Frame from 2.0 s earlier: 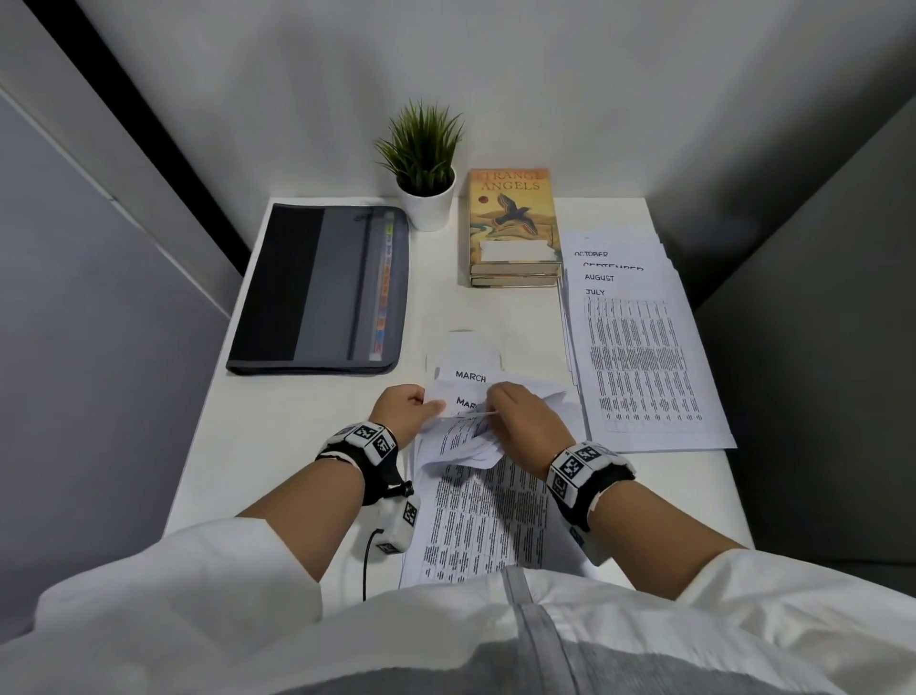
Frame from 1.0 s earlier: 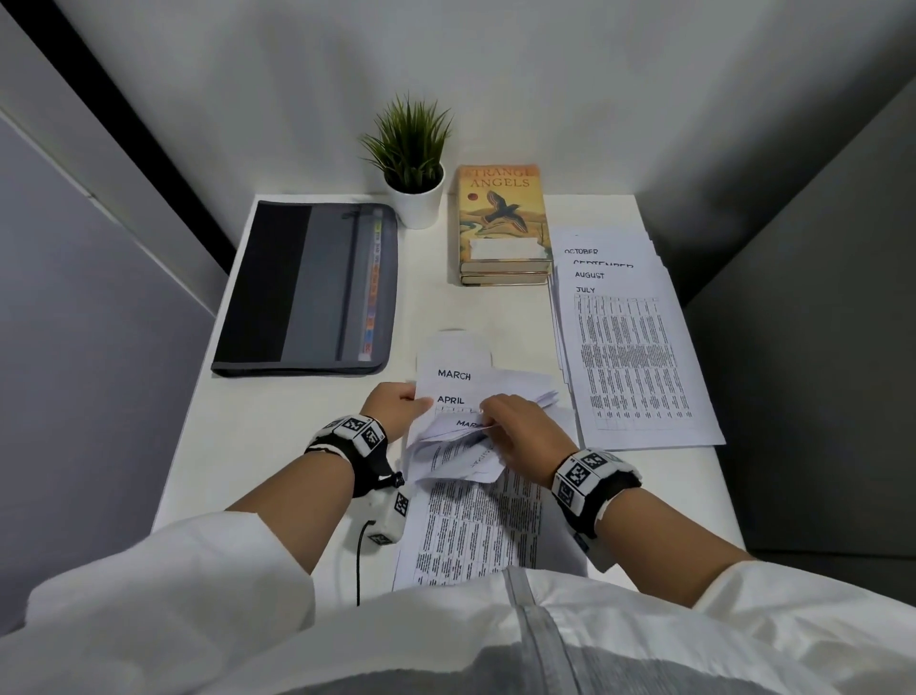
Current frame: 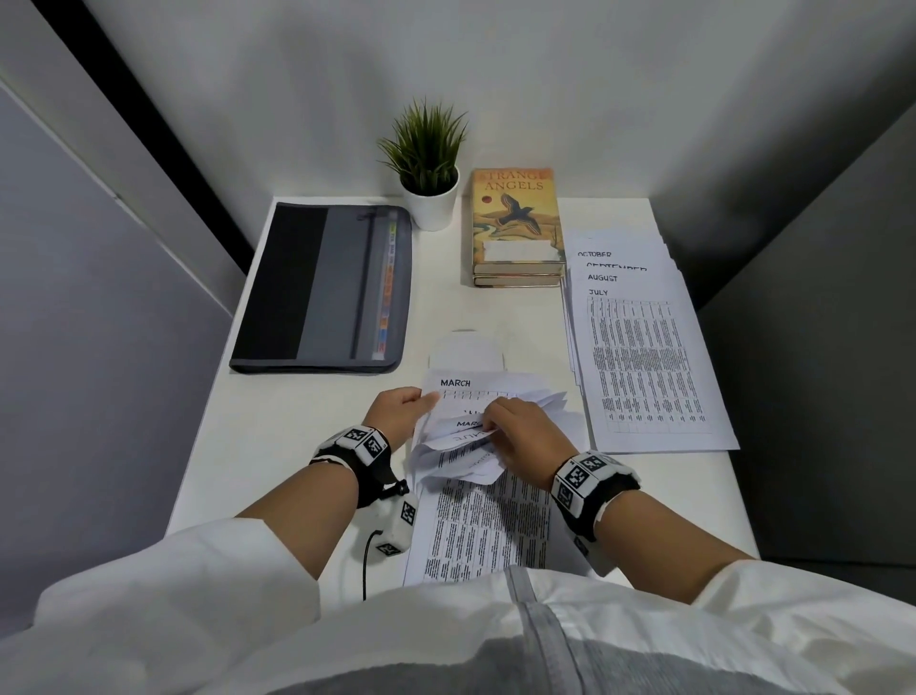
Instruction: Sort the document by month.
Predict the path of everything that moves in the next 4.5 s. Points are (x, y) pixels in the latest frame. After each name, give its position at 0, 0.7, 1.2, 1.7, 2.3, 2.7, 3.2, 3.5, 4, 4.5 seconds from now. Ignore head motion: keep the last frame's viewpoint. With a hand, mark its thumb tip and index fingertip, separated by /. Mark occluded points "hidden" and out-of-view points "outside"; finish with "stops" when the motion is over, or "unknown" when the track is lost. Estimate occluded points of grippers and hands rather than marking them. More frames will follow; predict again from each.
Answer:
printed sheets headed JUNE: (487, 513) (489, 519) (489, 515) (495, 510) (491, 503) (467, 384) (487, 260) (529, 233) (526, 286) (485, 228)
stack of mixed month sheets: (462, 413) (471, 418) (464, 412) (466, 406) (472, 367) stops
left hand: (437, 397)/(421, 416) (435, 413)/(438, 397) (434, 422)/(440, 426) (429, 408)/(449, 412) (439, 371)/(441, 378) (428, 287)/(436, 301) (409, 217)/(396, 192) (455, 249)/(411, 224) (452, 299)/(452, 291) (420, 263)/(417, 263)
right hand: (491, 443)/(487, 431) (495, 451)/(493, 442) (492, 446)/(493, 436) (503, 433)/(489, 425) (490, 402)/(491, 400) (494, 301)/(502, 301) (567, 210)/(648, 167) (564, 254)/(571, 234) (558, 326)/(555, 310) (540, 345)/(546, 349)

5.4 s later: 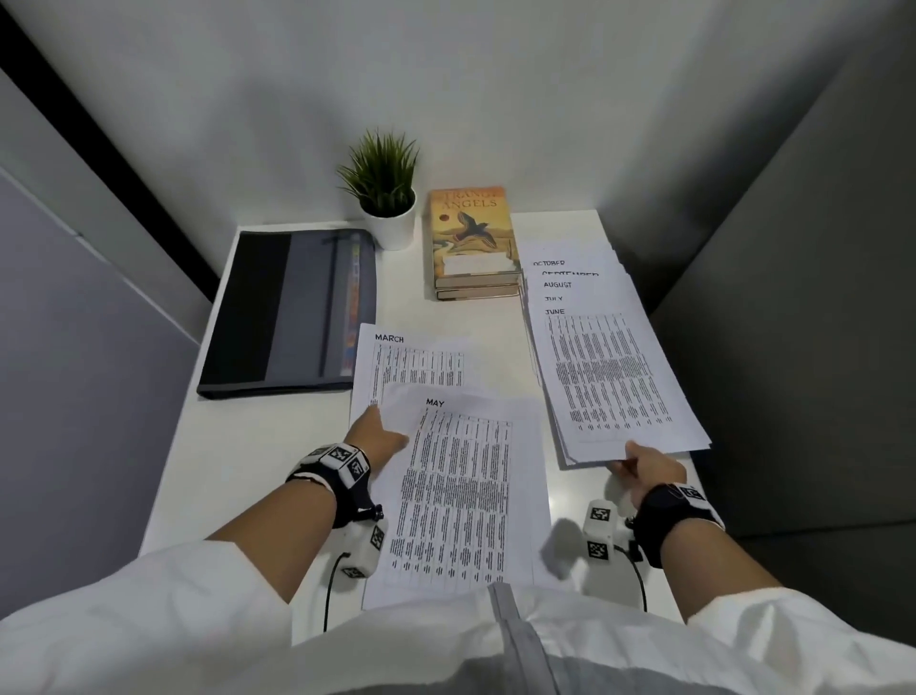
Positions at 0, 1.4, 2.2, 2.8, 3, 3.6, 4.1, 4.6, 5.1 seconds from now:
printed sheets headed MAY: (458, 494) (458, 507) (476, 503) (468, 514) (467, 516) (466, 518) (458, 516) (466, 503) (468, 506)
stack of mixed month sheets: (415, 384) (427, 410) (418, 414) (421, 425) (423, 426) (425, 428) (415, 426) (414, 414) (422, 420)
left hand: (402, 440)/(393, 420) (417, 424)/(421, 422) (409, 428)/(416, 428) (421, 432)/(408, 437) (427, 441)/(408, 441) (415, 419)/(397, 425) (391, 401)/(393, 409) (405, 411)/(402, 416) (415, 414)/(398, 405)
right hand: (622, 453)/(622, 457) (474, 454)/(472, 453) (464, 446)/(462, 425) (480, 438)/(466, 428) (474, 446)/(472, 437) (473, 456)/(472, 446) (464, 453)/(465, 452) (450, 416)/(454, 416) (467, 434)/(456, 417)

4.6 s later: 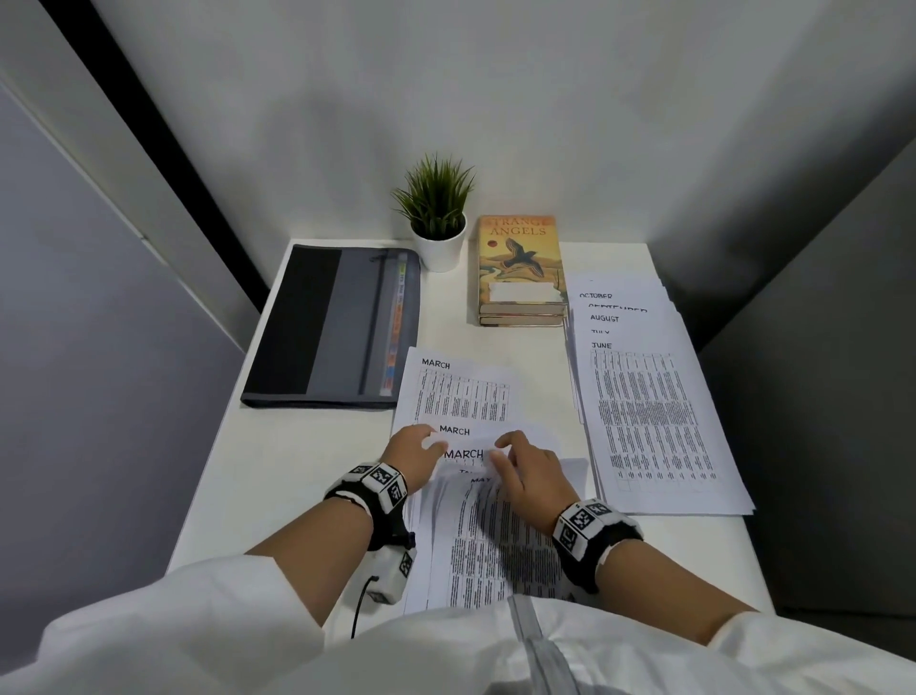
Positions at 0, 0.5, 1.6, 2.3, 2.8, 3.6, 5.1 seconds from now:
stack of mixed month sheets: (465, 451) (470, 456) (464, 440) (474, 469) (475, 474) (473, 471) (469, 460)
left hand: (443, 438)/(438, 442) (453, 441)/(435, 430) (446, 447)/(440, 430) (454, 451)/(431, 435) (459, 449)/(434, 437) (459, 463)/(435, 442) (456, 460)/(442, 448)
right hand: (491, 450)/(494, 448) (505, 468)/(496, 450) (508, 468)/(507, 451) (498, 506)/(494, 497) (499, 504)/(499, 501) (504, 507)/(500, 502) (498, 500)/(487, 497)

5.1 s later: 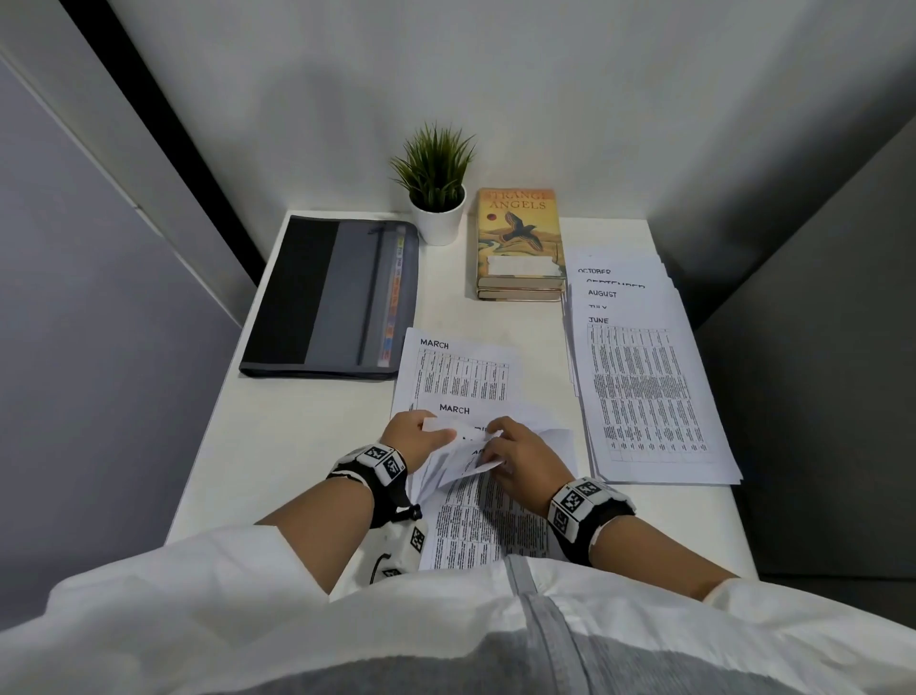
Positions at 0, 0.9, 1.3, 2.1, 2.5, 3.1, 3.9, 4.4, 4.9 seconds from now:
printed sheets headed MAY: (487, 519) (486, 527) (488, 499) (483, 507) (485, 509) (485, 517) (494, 517) (489, 519) (486, 511)
stack of mixed month sheets: (465, 430) (472, 416) (456, 404) (459, 431) (457, 428) (457, 432) (463, 428) (458, 430) (460, 410)
left hand: (452, 429)/(438, 418) (468, 418)/(451, 420) (450, 424)/(449, 438) (436, 416)/(421, 406) (442, 402)/(430, 404) (436, 410)/(436, 422) (446, 418)/(436, 417) (439, 412)/(428, 423) (445, 424)/(444, 421)
right hand: (493, 468)/(482, 464) (483, 461)/(473, 461) (494, 423)/(486, 408) (481, 444)/(478, 436) (482, 447)/(476, 440) (485, 457)/(480, 454) (493, 448)/(490, 443) (487, 453)/(483, 448) (485, 444)/(479, 438)

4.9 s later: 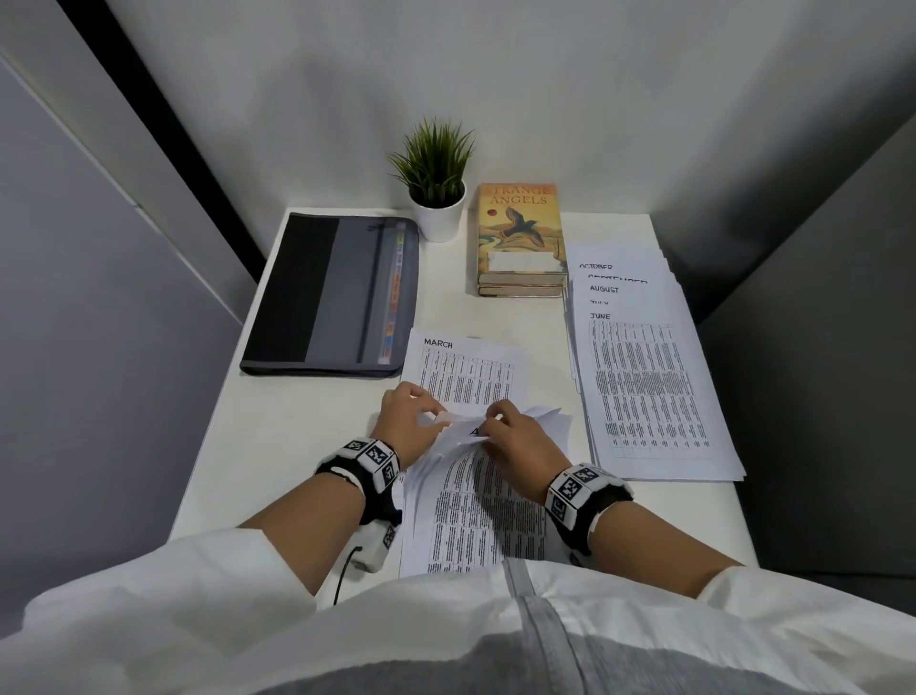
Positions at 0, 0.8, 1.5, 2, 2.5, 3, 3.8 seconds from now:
printed sheets headed MAY: (487, 509) (491, 505) (469, 366) (494, 253) (513, 298) (488, 262) (656, 399)
stack of mixed month sheets: (461, 407) (489, 489) stops
left hand: (446, 422)/(444, 418) (438, 399)/(430, 409) (433, 279)/(426, 281) (423, 214)/(400, 194) (457, 301)/(446, 286) (422, 277)/(400, 268) (439, 422)/(446, 402)
right hand: (485, 442)/(479, 435) (486, 419)/(490, 418) (482, 275)/(489, 287) (557, 222)/(616, 190) (551, 320)/(545, 301) (539, 347)/(573, 341) (686, 482)/(685, 482)

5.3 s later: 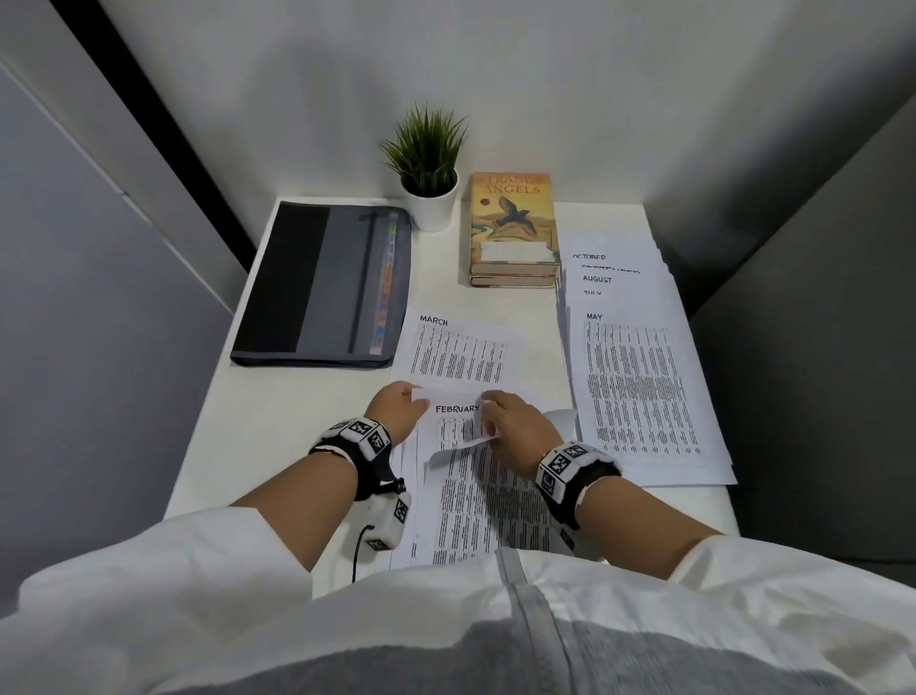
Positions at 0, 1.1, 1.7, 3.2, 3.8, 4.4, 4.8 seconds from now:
left hand: (424, 400)/(422, 404) (443, 422)/(435, 408) (442, 402)/(445, 414) (428, 415)/(434, 427) (417, 404)/(396, 409) (418, 392)/(424, 387) (417, 387)/(418, 392)
right hand: (496, 434)/(490, 430) (495, 453)/(491, 445) (491, 454)/(486, 446) (480, 400)/(482, 391) (483, 435)/(481, 429) stops

